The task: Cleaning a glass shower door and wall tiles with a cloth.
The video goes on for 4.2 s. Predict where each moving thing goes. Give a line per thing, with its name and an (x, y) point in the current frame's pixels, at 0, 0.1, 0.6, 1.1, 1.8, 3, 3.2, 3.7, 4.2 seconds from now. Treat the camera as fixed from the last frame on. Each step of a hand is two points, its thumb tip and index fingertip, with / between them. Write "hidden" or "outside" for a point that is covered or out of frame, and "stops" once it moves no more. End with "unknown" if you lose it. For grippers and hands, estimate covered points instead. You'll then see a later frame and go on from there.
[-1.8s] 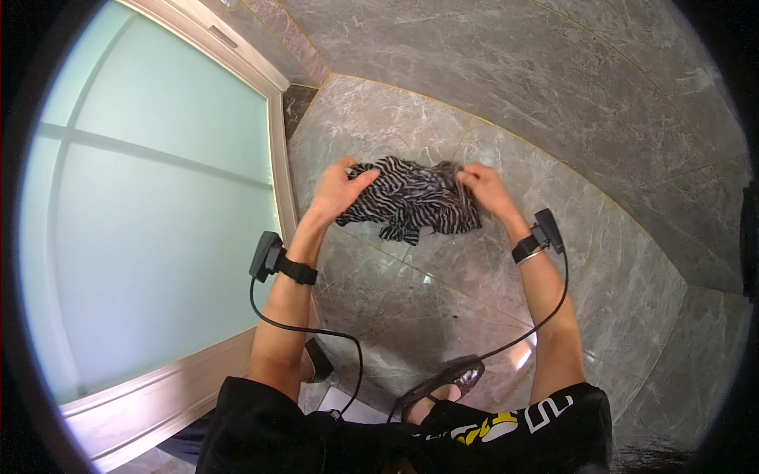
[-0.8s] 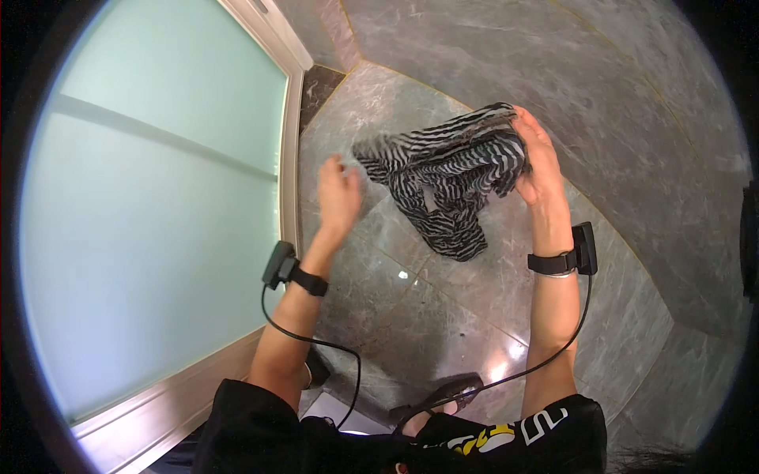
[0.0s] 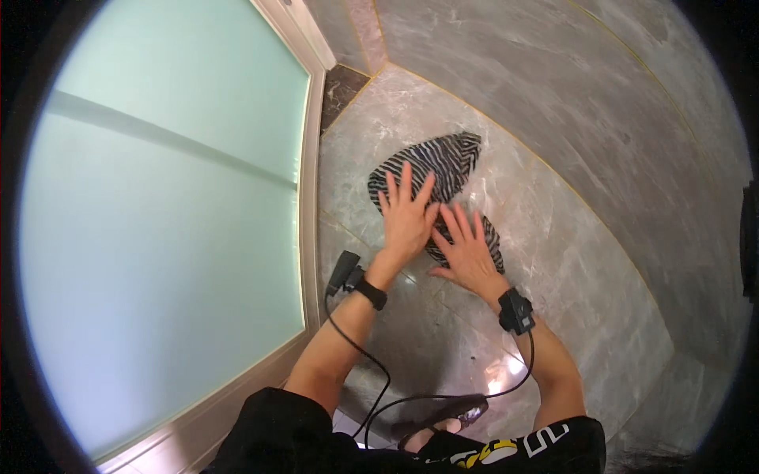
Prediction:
black and white striped cloth: (435, 184) (434, 180) (390, 117) (400, 125) (475, 278) (459, 223) (480, 251) (449, 192) (449, 138)
left hand: (430, 201)/(426, 170) (427, 194)/(432, 168) (388, 102)/(370, 73) (400, 101)/(393, 82) (478, 297)/(494, 253) (478, 275)/(466, 243) (491, 306)/(484, 271) (460, 229)/(460, 217) (443, 151)/(447, 135)
right hand: (434, 266)/(430, 227) (436, 255)/(430, 218) (418, 170)/(430, 136) (413, 183)/(420, 147) (492, 176)/(506, 154) (478, 274)/(476, 238) (493, 298)/(492, 267) (473, 223)/(468, 203) (462, 142)/(454, 124)

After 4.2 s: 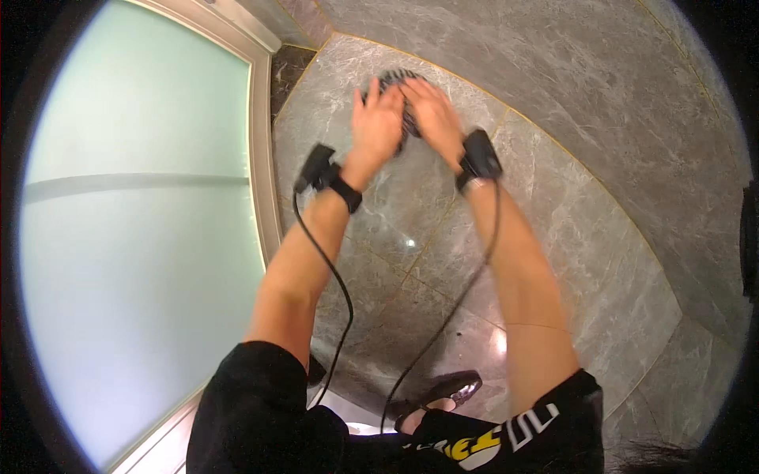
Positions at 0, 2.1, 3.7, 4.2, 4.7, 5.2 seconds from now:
black and white striped cloth: (401, 101) (293, 104) (371, 79) (484, 131) (451, 272) (468, 177)
left hand: (395, 116)/(398, 97) (309, 118)/(298, 101) (376, 94)/(377, 75) (495, 157)/(509, 132) (443, 291)/(456, 274) (458, 137)/(457, 119)
right hand: (415, 103)/(405, 85) (307, 111)/(301, 98) (387, 87)/(385, 72) (509, 153)/(515, 130) (470, 292)/(470, 270) (511, 175)/(519, 158)

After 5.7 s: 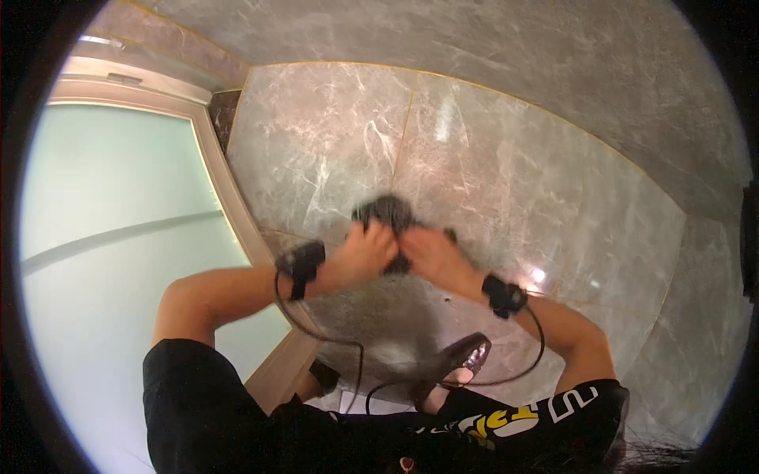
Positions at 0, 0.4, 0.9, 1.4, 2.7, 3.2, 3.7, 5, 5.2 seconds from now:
black and white striped cloth: (391, 229) (385, 113) (357, 288) (415, 175) (485, 165) (490, 227) (454, 319) (471, 293) (388, 324)
left hand: (380, 250)/(384, 239) (376, 122)/(376, 111) (341, 294)/(340, 284) (397, 183)/(395, 174) (479, 168)/(479, 160) (480, 219)/(482, 210) (447, 316)/(449, 309) (461, 299)/(470, 292) (385, 305)/(393, 303)
right hand: (417, 262)/(408, 242) (404, 140)/(393, 118) (376, 294)/(363, 282) (426, 185)/(419, 172) (501, 178)/(500, 170) (502, 233)/(502, 222) (471, 316)/(469, 309) (471, 312)/(473, 305) (413, 327)/(411, 316)

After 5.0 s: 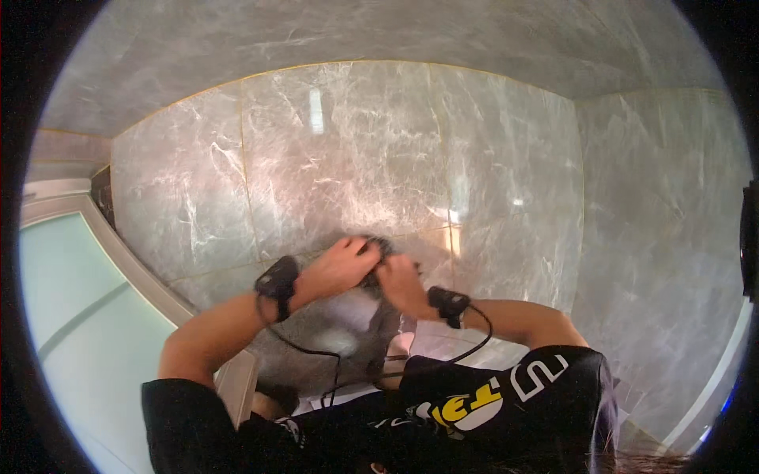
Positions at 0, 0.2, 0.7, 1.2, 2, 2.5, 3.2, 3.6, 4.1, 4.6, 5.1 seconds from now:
black and white striped cloth: (375, 258) (310, 319) (318, 192) (303, 192) (326, 166) (326, 145) (301, 190) (305, 192) (310, 183) (317, 178) (318, 182)
left hand: (364, 267)/(370, 257) (300, 303)/(306, 297) (281, 197)/(283, 187) (260, 173)/(261, 174) (263, 132)/(265, 139) (246, 104)/(254, 109) (213, 196)/(206, 190) (268, 197)/(262, 200) (262, 212)/(257, 206) (295, 181)/(270, 140) (273, 210)/(264, 173)
right hand: (383, 276)/(383, 269) (331, 313)/(326, 303) (493, 102)/(473, 77) (661, 171)/(643, 145) (391, 126)/(385, 128) (458, 140)/(457, 135) (361, 236)/(351, 226) (271, 173)/(282, 162) (344, 142)/(337, 140) (332, 161)/(342, 137) (332, 130)/(325, 136)

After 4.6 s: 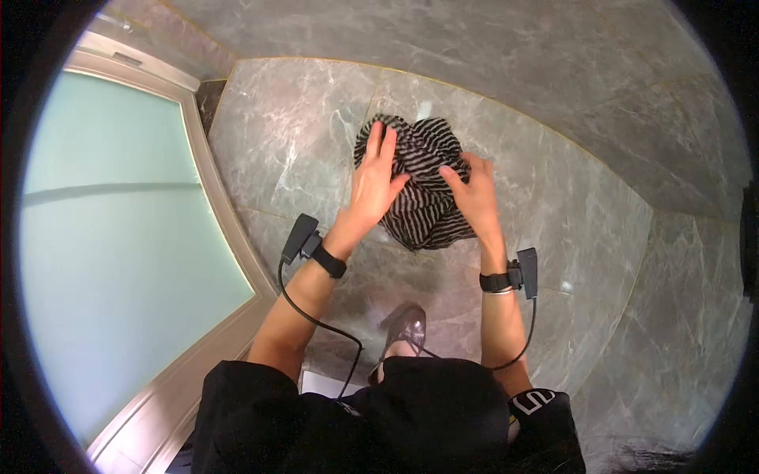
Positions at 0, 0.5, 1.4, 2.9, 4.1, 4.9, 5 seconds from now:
black and white striped cloth: (419, 180) (417, 184) (427, 189) (446, 197) (411, 135) (496, 149) (477, 196)
left hand: (397, 174)/(392, 129) (367, 189)/(374, 154) (381, 144)/(394, 143) (430, 223)/(435, 173) (395, 151)/(408, 138) (485, 160)/(492, 150) (470, 207)/(479, 196)
right hand: (437, 172)/(452, 155) (445, 145)/(436, 147) (485, 173)/(493, 164) (460, 230)/(485, 204) (428, 160)/(418, 141) (503, 172)/(501, 151) (487, 220)/(487, 200)

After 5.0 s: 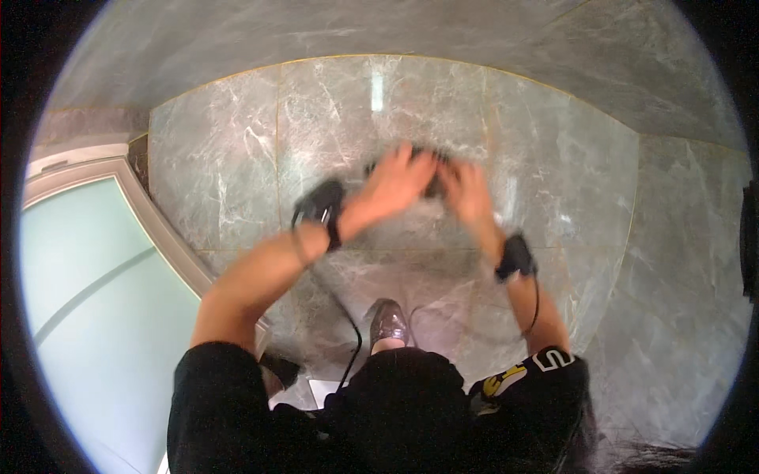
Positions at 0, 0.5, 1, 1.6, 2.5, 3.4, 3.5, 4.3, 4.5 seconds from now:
black and white striped cloth: (432, 169) (456, 151) (490, 201) (519, 266) (422, 151) (537, 102) (442, 84) (539, 88) (439, 42)
left hand: (427, 184)/(435, 168) (438, 167)/(457, 142) (466, 232)/(484, 218) (492, 315)/(508, 308) (396, 172)/(399, 139) (377, 177)/(350, 123) (370, 172)/(353, 127) (258, 136)/(244, 125) (285, 129)/(271, 117)
right hand: (451, 192)/(445, 169) (476, 167)/(469, 152) (493, 229)/(505, 206) (523, 286)/(538, 269) (402, 173)/(413, 154) (530, 82)/(562, 92) (418, 70)/(467, 60) (528, 72)/(510, 60) (461, 34)/(448, 31)

